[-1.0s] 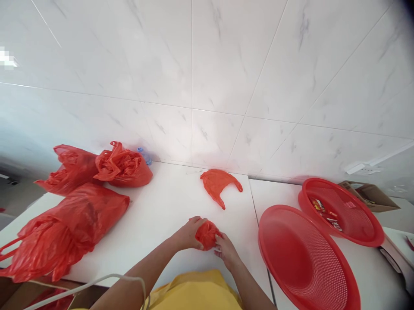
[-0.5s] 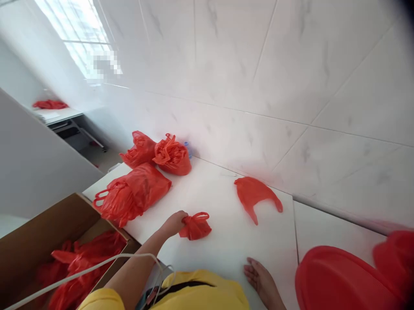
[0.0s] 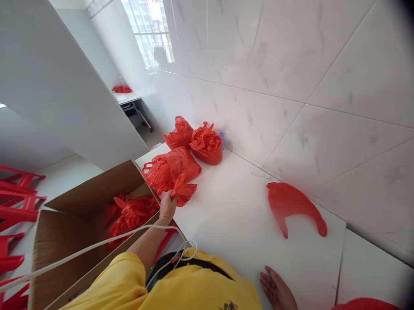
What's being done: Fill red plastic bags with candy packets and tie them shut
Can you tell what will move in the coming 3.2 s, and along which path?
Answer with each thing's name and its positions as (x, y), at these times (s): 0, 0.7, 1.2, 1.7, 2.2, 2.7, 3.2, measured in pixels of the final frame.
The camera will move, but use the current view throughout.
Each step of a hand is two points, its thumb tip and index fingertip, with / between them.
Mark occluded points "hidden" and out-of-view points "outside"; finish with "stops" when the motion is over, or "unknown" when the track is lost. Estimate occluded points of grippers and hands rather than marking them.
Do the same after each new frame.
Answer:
small filled red plastic bag: (183, 190) (125, 210) hidden hidden hidden hidden hidden
left hand: (176, 195)/(177, 194) (126, 210)/(125, 210) unknown
right hand: (270, 270)/(267, 268) (270, 269)/(266, 267) (273, 250)/(273, 249) (270, 245)/(274, 234) (211, 249)/(205, 249) (206, 231)/(199, 226) (182, 255)/(180, 260)

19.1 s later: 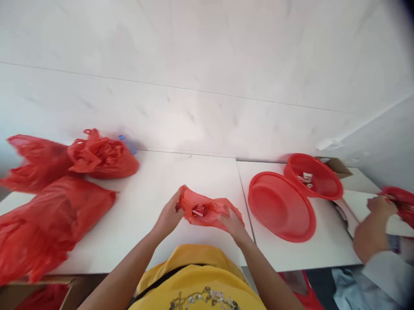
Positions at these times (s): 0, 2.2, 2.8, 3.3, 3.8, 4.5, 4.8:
thin red plastic bag with handles: (208, 211) (204, 208) (210, 205) (222, 209) stops
left hand: (179, 211)/(183, 189) (175, 228)/(184, 204) (193, 205)/(192, 196) (198, 206)/(198, 203) (195, 202)/(198, 202) stops

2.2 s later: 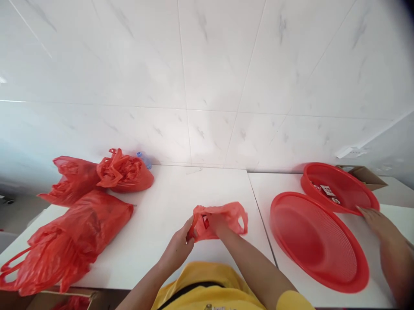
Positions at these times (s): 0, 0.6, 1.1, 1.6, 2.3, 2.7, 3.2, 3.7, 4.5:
thin red plastic bag with handles: (219, 220) (224, 217) (236, 221) stops
red and yellow candy packet: hidden (216, 223) (213, 217) (215, 218) (212, 218) (211, 220) (210, 225) (216, 219) (214, 215)
left hand: (191, 240)/(199, 216) (207, 217)/(206, 208) (212, 218)/(212, 215) (210, 214)/(213, 214) (210, 212)/(211, 213) (210, 213)/(210, 214) (210, 215)/(210, 217) (216, 223)/(216, 220) (213, 221)/(212, 220)

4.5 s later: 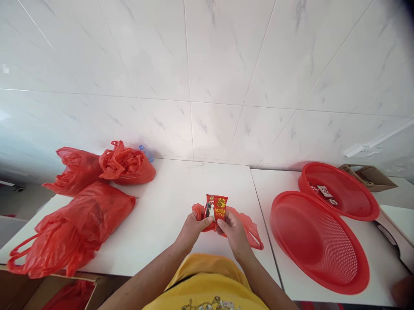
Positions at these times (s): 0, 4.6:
thin red plastic bag with handles: (238, 223) (223, 216)
left hand: (214, 217)/(213, 216) (209, 213)/(210, 202)

